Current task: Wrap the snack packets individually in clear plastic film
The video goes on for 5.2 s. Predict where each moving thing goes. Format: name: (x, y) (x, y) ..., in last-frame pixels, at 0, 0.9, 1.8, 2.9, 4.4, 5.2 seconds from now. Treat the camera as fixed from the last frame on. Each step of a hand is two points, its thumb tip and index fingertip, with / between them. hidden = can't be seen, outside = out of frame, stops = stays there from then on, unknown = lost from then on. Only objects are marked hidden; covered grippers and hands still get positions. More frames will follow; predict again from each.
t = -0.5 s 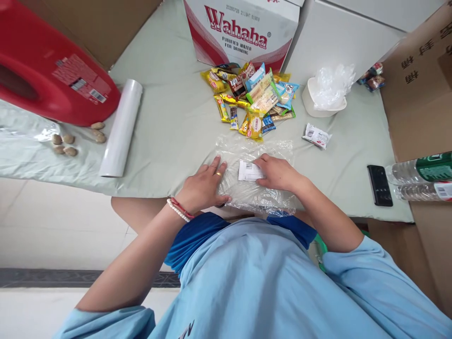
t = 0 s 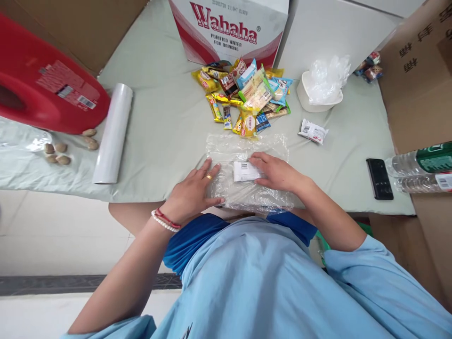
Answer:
clear plastic film sheet: (249, 174) (255, 168) (250, 158) (250, 172) (262, 169) (262, 170)
left hand: (222, 198)/(218, 165) (220, 187)/(216, 174) (250, 171)/(249, 170) unknown
right hand: (258, 179)/(248, 162) (288, 162)/(283, 166) (268, 138)/(267, 135) (258, 181)/(240, 178) (287, 156)/(289, 157) (289, 162)/(289, 162)

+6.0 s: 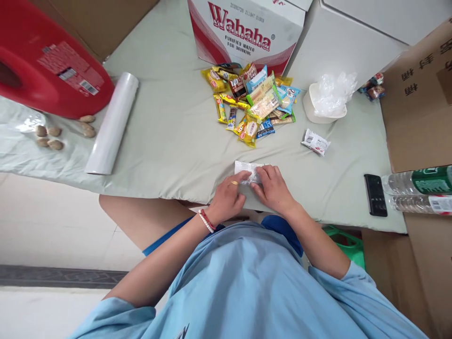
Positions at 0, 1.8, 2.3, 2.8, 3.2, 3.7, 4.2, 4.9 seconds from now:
long white snack packet: (251, 173) (358, 113) (362, 96) stops
clear plastic film sheet: (252, 173) (358, 113) (362, 96) stops
clear plastic film sheet: hidden hidden hidden (347, 85) (270, 161) (270, 168) (261, 171) (265, 174)
right hand: (253, 182)/(252, 169) (371, 105)/(367, 111) (371, 82)/(367, 84) (342, 98)/(341, 103) (278, 156)/(276, 161) (288, 162)/(287, 166) (280, 185)/(274, 181) (282, 174)/(280, 176)

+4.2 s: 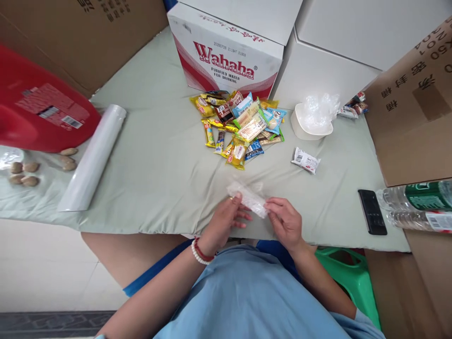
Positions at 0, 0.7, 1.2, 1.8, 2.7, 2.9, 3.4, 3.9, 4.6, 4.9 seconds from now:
clear plastic film sheet: (249, 199) (253, 201) (258, 198) (245, 212) (246, 219) (246, 221) (240, 216) (240, 211) (242, 208) (245, 207)
left hand: (242, 191)/(244, 204) (240, 202)/(231, 198) (237, 190)/(230, 195) (213, 209)/(206, 216) (218, 220)/(208, 200) (221, 217)/(208, 194) (203, 214)/(186, 193) (229, 221)/(240, 215) (236, 230)/(243, 220) (232, 201)/(234, 186)
right hand: (269, 212)/(262, 209) (269, 201)/(269, 201) (287, 205)/(286, 207) (268, 190)/(268, 191) (282, 209)/(284, 200) (274, 216)/(270, 204) (279, 176)/(283, 185) (268, 186)/(268, 172) (260, 155)/(259, 154) (262, 215)/(260, 198)

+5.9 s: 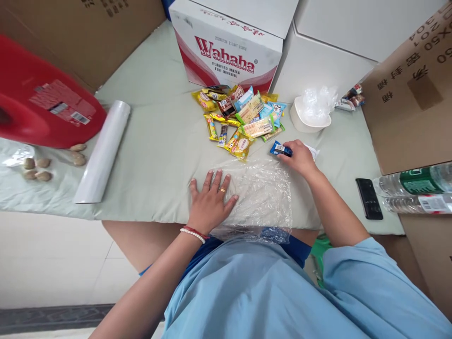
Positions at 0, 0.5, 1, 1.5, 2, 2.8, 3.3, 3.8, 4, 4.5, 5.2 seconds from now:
green-edged cracker packets: (258, 127) (260, 128) (255, 111) (250, 116) (251, 174) (249, 197) (262, 188) (247, 191) (250, 192) (254, 192) (254, 192)
left hand: (236, 195)/(230, 176) (235, 195)/(230, 176) (234, 194)/(230, 176) (234, 194)/(230, 176) (234, 194)/(230, 175) (231, 192)/(231, 176) (232, 191)/(230, 174) (229, 190)/(230, 173) (229, 190)/(230, 173) (214, 228)/(224, 208) (214, 217)/(227, 204)
right hand: (279, 156)/(281, 146) (266, 139)/(261, 127) (258, 114)/(255, 105) (250, 112)/(251, 107) (258, 183)/(261, 179) (253, 207)/(249, 186) (261, 198)/(260, 179) (249, 201)/(244, 183) (250, 200)/(245, 182) (273, 242)/(266, 225) (279, 185)/(276, 185)

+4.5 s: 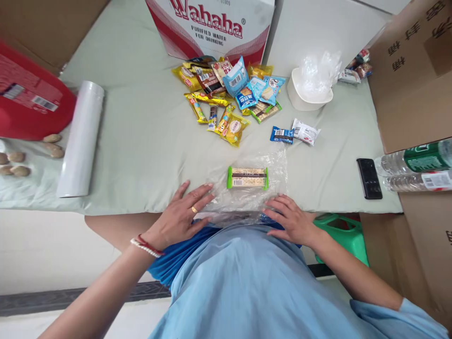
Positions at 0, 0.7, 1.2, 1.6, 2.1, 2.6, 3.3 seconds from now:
clear plastic film sheet: (247, 188) (244, 180) (240, 171) (244, 169) (240, 172) (244, 175) (257, 179)
left hand: (209, 215)/(218, 195) (208, 205)/(220, 191) (181, 170)/(180, 169) (241, 204)/(252, 195) (237, 174)/(237, 170) (211, 159)/(206, 159) (246, 191)/(253, 177)
right hand: (269, 225)/(262, 210) (273, 168)/(270, 169) (281, 160)/(278, 159) (249, 151)/(246, 138) (250, 176)/(237, 174) (245, 192)/(235, 186) (280, 158)/(275, 156)

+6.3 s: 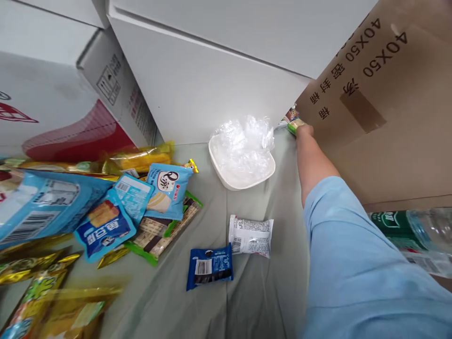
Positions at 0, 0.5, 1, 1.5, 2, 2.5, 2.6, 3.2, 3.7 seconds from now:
clear plastic film sheet: hidden hidden (255, 151) outside hidden outside outside outside outside

